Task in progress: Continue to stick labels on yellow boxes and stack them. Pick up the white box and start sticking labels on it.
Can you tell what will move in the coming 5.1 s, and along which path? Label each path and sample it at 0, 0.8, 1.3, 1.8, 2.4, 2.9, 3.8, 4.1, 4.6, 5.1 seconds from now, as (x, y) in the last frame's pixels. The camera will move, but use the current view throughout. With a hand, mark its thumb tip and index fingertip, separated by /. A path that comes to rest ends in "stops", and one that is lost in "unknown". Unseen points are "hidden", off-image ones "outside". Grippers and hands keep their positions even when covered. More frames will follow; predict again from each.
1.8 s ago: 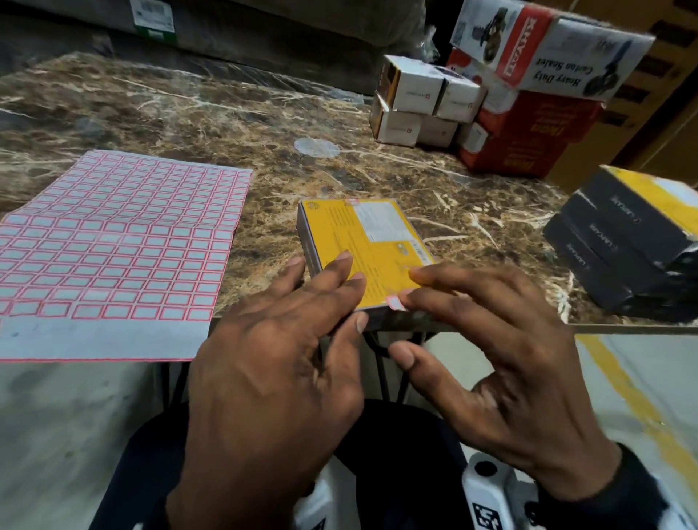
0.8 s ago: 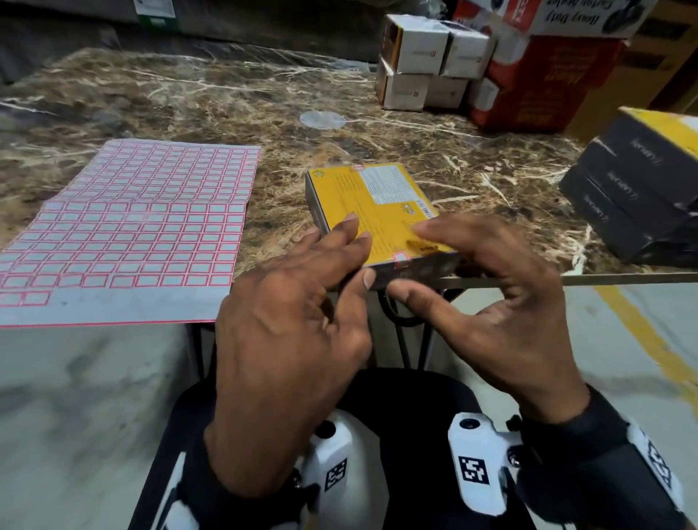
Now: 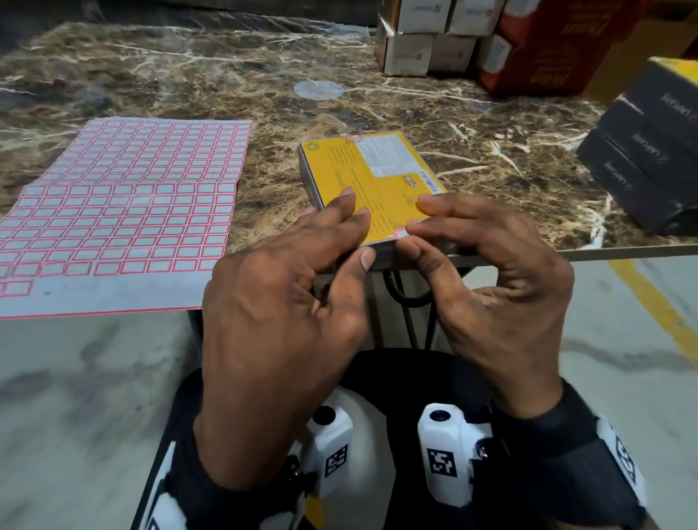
yellow and black box: (371, 191) (372, 193) (363, 191) (665, 47) outside outside outside stops
white Halley product box: (417, 13) (417, 13) (417, 13) (417, 13) (417, 13) (417, 13) (417, 13) outside outside (382, 78)
left hand: (363, 257)/(363, 214) (364, 254)/(367, 215) (355, 283)/(357, 187) (552, 266)/outside (628, 289)/outside (606, 228)/(690, 103) outside outside outside (362, 59)/(360, 57)
right hand: (411, 240)/(419, 230) (416, 237)/(435, 211) (364, 280)/(405, 203) outside outside outside outside outside outside outside

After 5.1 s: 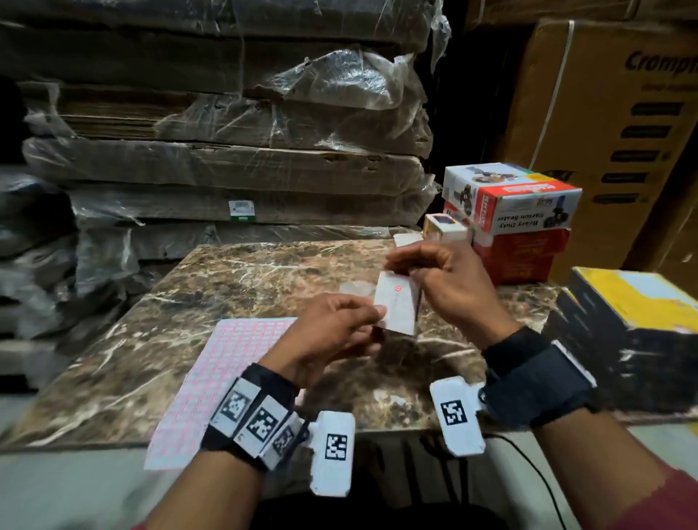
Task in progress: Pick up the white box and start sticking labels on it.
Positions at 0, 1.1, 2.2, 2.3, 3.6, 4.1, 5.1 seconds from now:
white Halley product box: (397, 301) (395, 365) (421, 364) stops
sheet of red-bordered labels: (218, 372) (218, 372) (218, 372) (218, 372) (310, 375) (315, 374) (332, 379)
left hand: (383, 318)/(382, 316) (397, 419)/(370, 367) (155, 494)/(158, 492) (130, 504)/(131, 497) (232, 488)/(235, 480) (268, 473)/(239, 414) (279, 484)/(262, 427)
right hand: (419, 277)/(389, 258) (427, 407)/(427, 376) (274, 483)/(263, 503) (230, 508)/(227, 508) (272, 465)/(270, 447) (288, 465)/(276, 457) (296, 467)/(291, 457)

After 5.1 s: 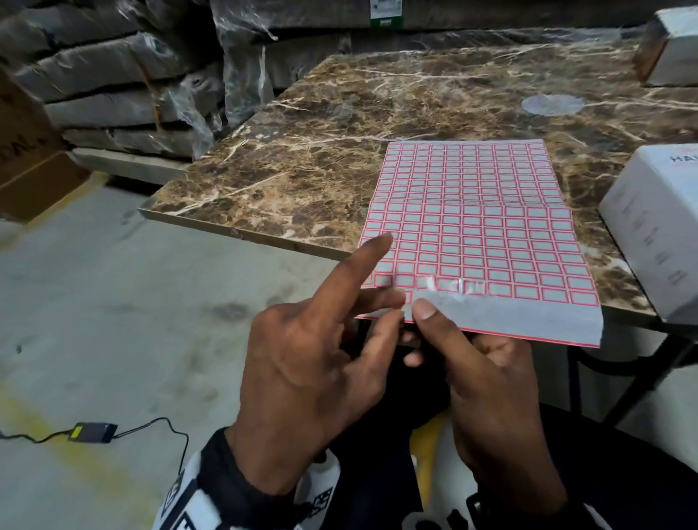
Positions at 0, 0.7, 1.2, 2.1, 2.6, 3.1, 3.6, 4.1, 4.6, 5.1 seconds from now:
sheet of red-bordered labels: (478, 232) (475, 246) (477, 252) (479, 253) (482, 247) (483, 256) (473, 249) (463, 238) stops
left hand: (400, 319)/(388, 239) (388, 309)/(380, 237) (394, 316)/(378, 232) (399, 314)/(388, 236) (392, 327)/(366, 235) (401, 330)/(359, 230) (400, 329)/(350, 223) (407, 322)/(363, 220) (405, 316)/(376, 227) (405, 318)/(366, 226)
right hand: (425, 307)/(418, 296) (424, 326)/(415, 312) (421, 334)/(410, 317) (416, 329)/(417, 307) (424, 335)/(428, 309) (411, 331)/(414, 342) (423, 327)/(420, 317) (435, 318)/(432, 287) (433, 318)/(432, 296) (434, 323)/(427, 303)

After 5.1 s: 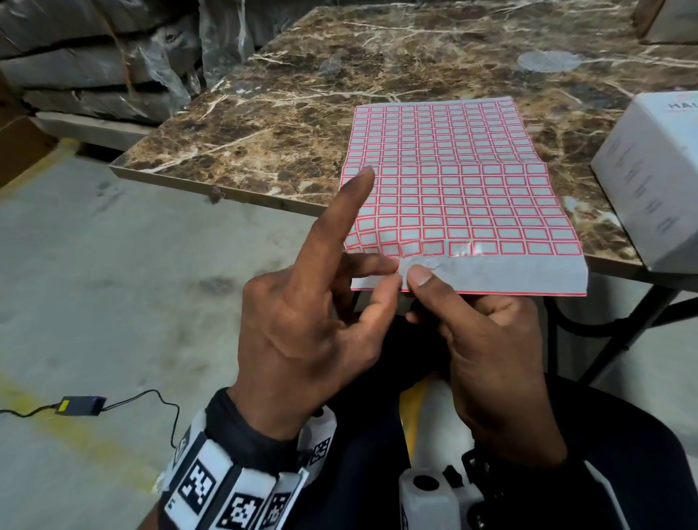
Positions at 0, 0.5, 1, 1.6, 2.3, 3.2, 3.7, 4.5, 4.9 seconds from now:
sheet of red-bordered labels: (454, 193) (450, 193) (452, 196) (450, 197) (460, 191) (465, 160) stops
small red-bordered label: hidden (388, 264) (372, 257) (355, 245) (324, 228) (425, 256) (458, 248) (489, 254) (471, 265)
left hand: (396, 272)/(357, 172) (387, 265)/(346, 177) (369, 249)/(313, 182) (346, 238)/(296, 178) (308, 220)/(256, 176) (409, 255)/(370, 196) (442, 242)/(393, 183) (473, 253)/(436, 197) (457, 282)/(459, 224)
right hand: (425, 278)/(418, 260) (417, 282)/(416, 253) (401, 273)/(412, 253) (401, 268)/(414, 233) (410, 258)/(403, 249) (436, 289)/(471, 227) (522, 273)/(556, 203) (494, 282)/(606, 183) (479, 276)/(613, 178)

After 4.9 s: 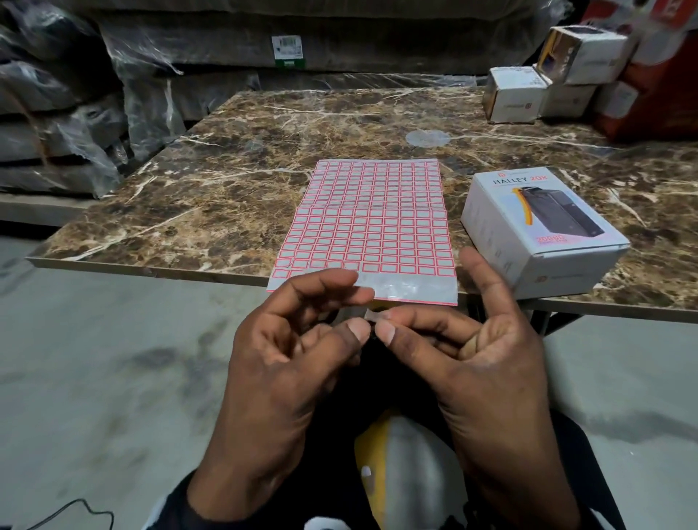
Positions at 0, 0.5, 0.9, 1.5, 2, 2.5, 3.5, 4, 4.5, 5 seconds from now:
small red-bordered label: (373, 316) (384, 326) (372, 327) (375, 332) (378, 335) (379, 337) (412, 302) (588, 302) (637, 316) (583, 234)
left hand: (361, 333)/(358, 285) (375, 334)/(359, 287) (364, 339)/(347, 289) (371, 344)/(351, 293) (375, 348)/(357, 296) (372, 347)/(355, 298) (407, 313)/(383, 258) (570, 308)/(537, 249) (635, 331)/(592, 273) (570, 270)/(552, 220)
right hand: (378, 325)/(459, 239) (384, 338)/(440, 248) (391, 335)/(428, 260) (391, 332)/(438, 257) (385, 332)/(441, 255) (389, 339)/(447, 253) (460, 331)/(466, 300) (599, 340)/(596, 309) (659, 321)/(671, 325) (611, 259)/(614, 234)

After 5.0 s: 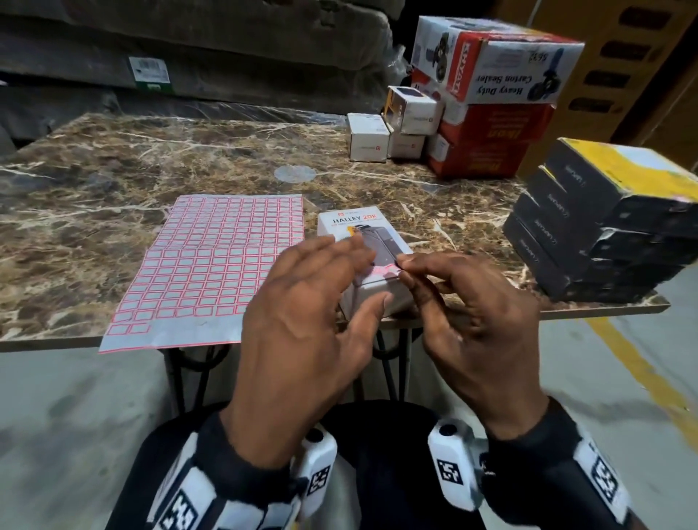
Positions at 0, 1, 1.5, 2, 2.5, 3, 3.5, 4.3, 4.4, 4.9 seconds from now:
small red-bordered label: (397, 266) (390, 273) (391, 275) (391, 276) (390, 275) (397, 266) (386, 275) stops
left hand: (384, 299)/(371, 257) (374, 296)/(380, 242) (376, 296)/(388, 249) (380, 295)/(390, 243) (383, 293)/(381, 227) (386, 296)/(362, 215) (381, 294)/(363, 229) (381, 297)/(366, 246) (381, 298)/(367, 247) (386, 300)/(363, 228)
right hand: (418, 284)/(416, 265) (415, 293)/(405, 280) (420, 304)/(405, 286) (427, 306)/(406, 283) (412, 294)/(400, 275) (421, 284)/(409, 266) (415, 305)/(398, 278) (408, 306)/(394, 277) (409, 309)/(393, 278) (443, 330)/(408, 264)

